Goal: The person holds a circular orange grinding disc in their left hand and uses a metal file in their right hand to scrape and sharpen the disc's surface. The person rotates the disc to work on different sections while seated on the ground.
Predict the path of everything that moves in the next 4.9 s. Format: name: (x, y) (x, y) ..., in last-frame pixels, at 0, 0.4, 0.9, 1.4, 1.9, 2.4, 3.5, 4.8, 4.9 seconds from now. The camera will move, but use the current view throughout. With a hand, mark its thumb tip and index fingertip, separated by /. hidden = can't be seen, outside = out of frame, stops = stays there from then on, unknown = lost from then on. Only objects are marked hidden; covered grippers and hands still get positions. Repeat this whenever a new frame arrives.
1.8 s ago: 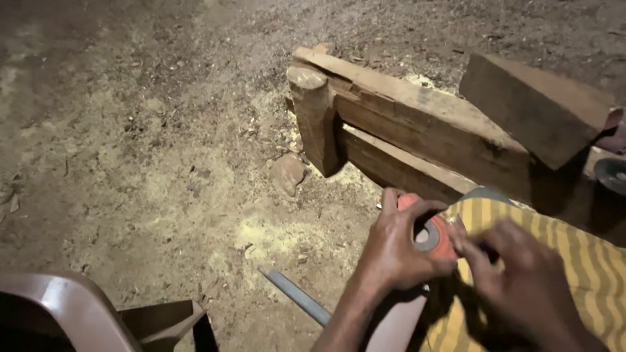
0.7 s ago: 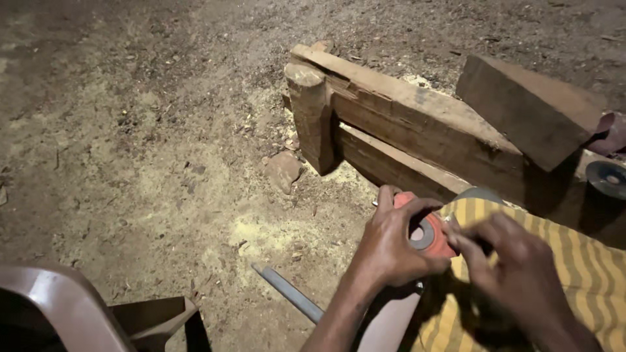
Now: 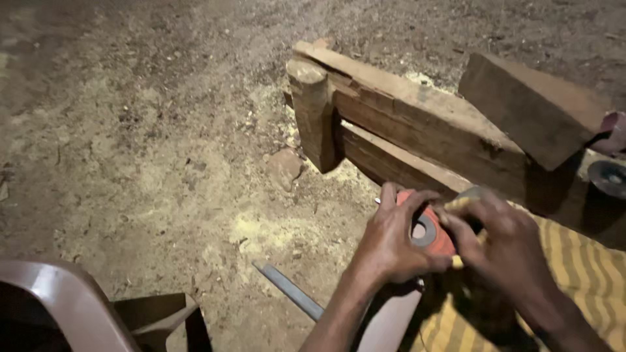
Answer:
orange disc with grey ring center: (424, 229) (423, 227) (428, 225) (423, 227) (426, 229) (423, 229) (429, 234) (434, 238) (431, 240)
small flat abrasive piece: (440, 211) (440, 216) (452, 247) (443, 217) (502, 222) (463, 225) (461, 248) (455, 227) (459, 247)
left hand: (449, 263)/(435, 191) (447, 260)/(434, 190) (444, 255)/(430, 188) (447, 261)/(435, 198) (443, 265)/(431, 197) (439, 265)/(431, 202) (446, 259)/(436, 204) (448, 266)/(441, 213) (446, 262)/(437, 213)
right hand: (450, 225)/(455, 215) (447, 226)/(451, 216) (450, 239)/(461, 232) (455, 231)/(462, 225) (509, 211)/(492, 206) (468, 232)/(463, 223) (462, 229)/(468, 242) stops

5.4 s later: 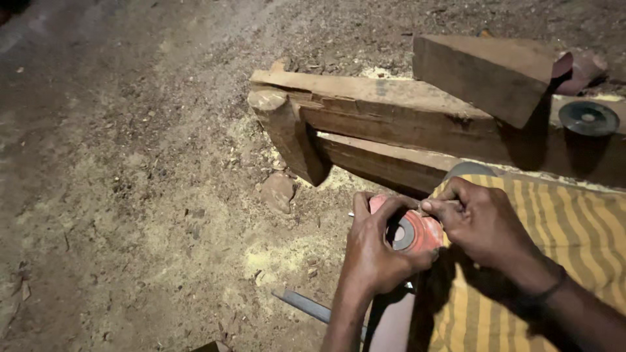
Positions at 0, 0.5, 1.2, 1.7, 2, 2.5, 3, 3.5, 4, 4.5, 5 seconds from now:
orange disc with grey ring center: (408, 233) (411, 235) (410, 235) (410, 226) (410, 232) (406, 220) (407, 226) (411, 220) (407, 228) stops
small flat abrasive piece: (424, 206) (436, 225) (437, 223) (435, 209) (449, 227) (423, 194) (446, 229) (437, 199) (434, 208) (442, 234) (423, 206)
left hand: (431, 259)/(413, 209) (429, 255)/(407, 206) (436, 253)/(410, 207) (434, 261)/(409, 209) (433, 250)/(412, 201) (427, 250)/(407, 201) (430, 246)/(411, 196) (431, 253)/(412, 201) (432, 248)/(410, 199) (432, 252)/(411, 202) (432, 257)/(410, 208)
right hand: (433, 213)/(447, 218) (434, 219)/(457, 228) (438, 217)/(454, 220) (448, 213)/(453, 217) (447, 214)/(458, 225) (435, 200)/(446, 206) (448, 212)/(466, 220) (448, 203)/(453, 210) (445, 200)/(444, 206) (438, 222)/(452, 232) (435, 215)/(446, 219)

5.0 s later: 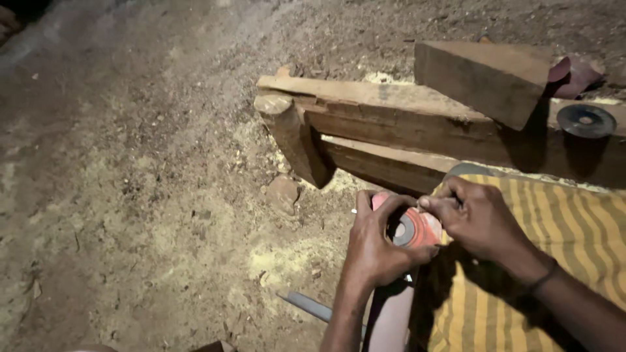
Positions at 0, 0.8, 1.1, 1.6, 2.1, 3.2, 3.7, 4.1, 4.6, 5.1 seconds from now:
small flat abrasive piece: (422, 204) (428, 205) (431, 209) (431, 207) (442, 230) (438, 225) (430, 204) (425, 200) (436, 211) (438, 202)
left hand: (430, 253)/(409, 206) (434, 254)/(416, 207) (429, 257)/(412, 213) (439, 254)/(417, 199) (427, 254)/(410, 205) (428, 252)/(414, 203) (425, 250)/(410, 203) (427, 248)/(408, 200) (433, 242)/(411, 194) (429, 242)/(410, 192)
right hand: (433, 213)/(444, 217) (437, 208)/(452, 213) (442, 212)/(451, 219) (434, 207)/(454, 218) (449, 213)/(460, 224) (439, 214)/(456, 225) (442, 206)/(455, 216) (433, 203)/(447, 212) (436, 203)/(455, 212) (446, 203)/(452, 211)

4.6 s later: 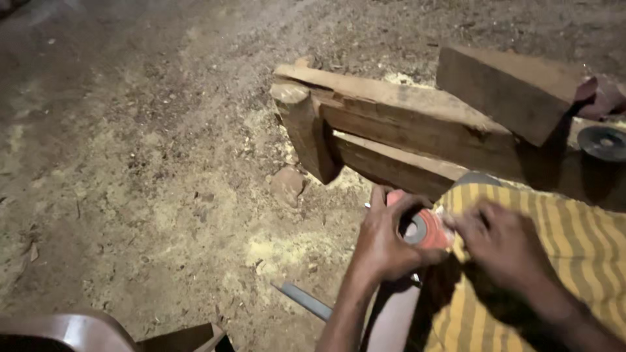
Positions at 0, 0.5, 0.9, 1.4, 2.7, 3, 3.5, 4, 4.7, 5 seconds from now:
small flat abrasive piece: (446, 221) (448, 213) (435, 197) (446, 213) (429, 205) (437, 207) (443, 214) (449, 220) (454, 229) (452, 229)
left hand: (442, 252)/(424, 201) (439, 252)/(423, 199) (435, 255)/(421, 203) (431, 252)/(411, 193) (439, 246)/(417, 201) (437, 245)/(417, 199) (442, 239)/(419, 195) (448, 244)/(420, 196) (449, 237)/(423, 193) (444, 245)/(415, 199)
right hand: (448, 214)/(465, 225) (457, 215)/(462, 223) (445, 200)/(457, 210) (461, 216)/(456, 216) (443, 210)/(450, 208) (450, 218)/(464, 219) (443, 216)/(463, 217) (446, 225)/(466, 225) (442, 224)/(456, 222) (445, 217)/(460, 216)

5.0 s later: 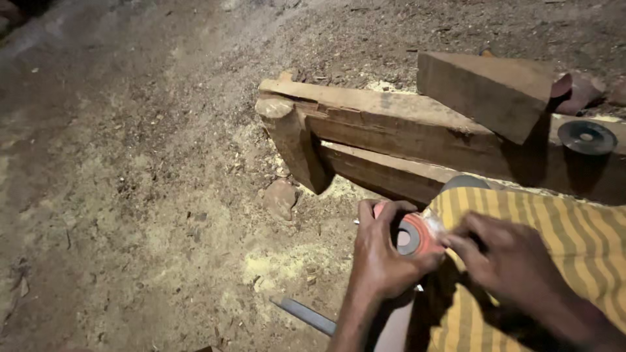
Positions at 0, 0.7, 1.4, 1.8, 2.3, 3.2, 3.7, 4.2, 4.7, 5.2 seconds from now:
orange disc with grey ring center: (412, 236) (410, 242) (417, 244) (418, 247) (417, 242) (413, 240) (409, 231) stops
small flat abrasive piece: (442, 238) (435, 242) (434, 231) (441, 241) (446, 240) (415, 220) (451, 210) (424, 203) (438, 222) (421, 198)
left hand: (436, 255)/(404, 210) (438, 257)/(406, 211) (439, 264)/(414, 218) (447, 258)/(412, 218) (446, 264)/(400, 197) (441, 263)/(393, 194) (433, 254)/(387, 188) (434, 244)/(399, 200) (432, 239)/(397, 199) (436, 244)/(401, 202)
right hand: (435, 226)/(450, 224) (431, 235)/(446, 230) (437, 232)/(447, 227) (439, 238)/(455, 234) (440, 242)/(452, 237) (425, 217)/(433, 208) (461, 213)/(455, 208) (437, 213)/(438, 205) (434, 219)/(440, 215) (438, 199)/(438, 194)

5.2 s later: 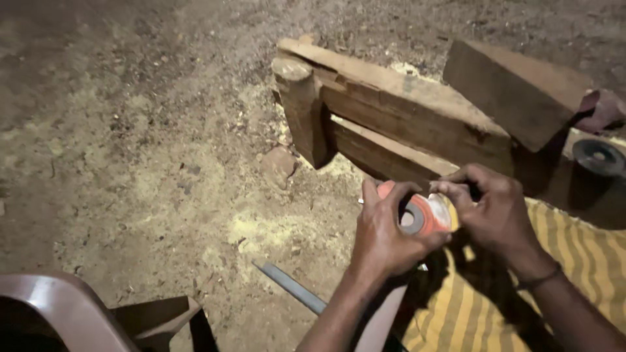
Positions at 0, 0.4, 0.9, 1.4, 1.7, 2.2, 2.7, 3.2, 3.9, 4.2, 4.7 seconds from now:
small flat abrasive piece: (435, 187) (448, 204) (448, 208) (448, 206) (436, 199) (451, 229) (437, 190) (451, 220) (487, 201) (453, 206) (443, 210)
left hand: (447, 236)/(417, 188) (442, 235)/(419, 190) (442, 245)/(420, 189) (446, 235)/(416, 184) (437, 241)/(411, 182) (441, 231)/(415, 179) (440, 230)/(418, 182) (437, 231)/(414, 183) (441, 234)/(398, 174) (440, 228)/(399, 181) (438, 226)/(402, 172)
right hand: (454, 191)/(453, 186) (460, 208)/(455, 204) (453, 210)/(457, 205) (450, 205)/(453, 196) (446, 209)/(452, 202) (449, 219)/(458, 216) (450, 202)/(458, 198) (449, 209)/(453, 202) (500, 192)/(493, 192) (469, 211)/(463, 200) (452, 221)/(454, 214)

